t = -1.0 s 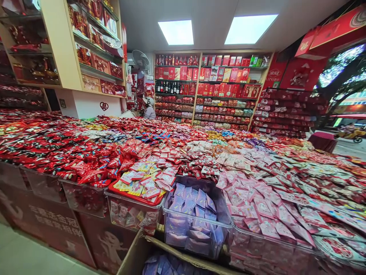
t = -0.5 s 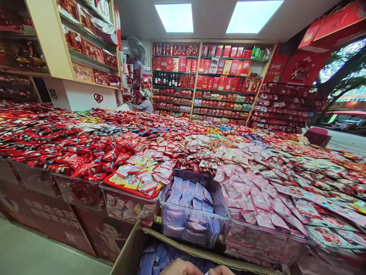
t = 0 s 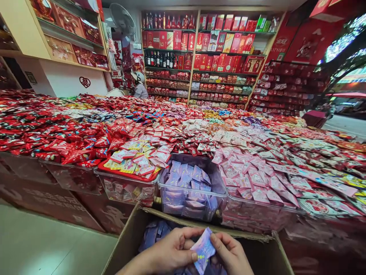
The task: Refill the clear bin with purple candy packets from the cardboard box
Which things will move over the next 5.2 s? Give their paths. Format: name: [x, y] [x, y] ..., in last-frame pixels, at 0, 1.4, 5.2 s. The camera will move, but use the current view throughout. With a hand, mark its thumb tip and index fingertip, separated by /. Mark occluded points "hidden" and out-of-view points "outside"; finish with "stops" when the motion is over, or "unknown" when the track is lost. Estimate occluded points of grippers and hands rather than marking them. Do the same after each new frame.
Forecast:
purple candy packet: [202, 249] [195, 174] hidden
left hand: [201, 259]/[209, 234] [197, 273]/[204, 254] [198, 244]/[193, 250]
right hand: [211, 235]/[209, 248] [196, 179]/[196, 179] unknown

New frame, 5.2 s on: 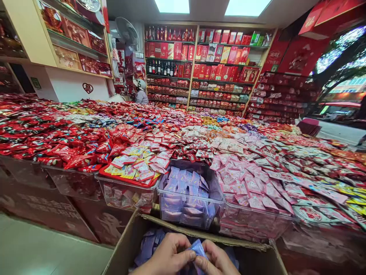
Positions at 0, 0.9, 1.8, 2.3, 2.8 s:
purple candy packet: [197, 252] [195, 251] [204, 179] [196, 183] hidden
left hand: [197, 254]/[192, 261] [201, 254]/[196, 259] [195, 263]/[198, 274] outside outside

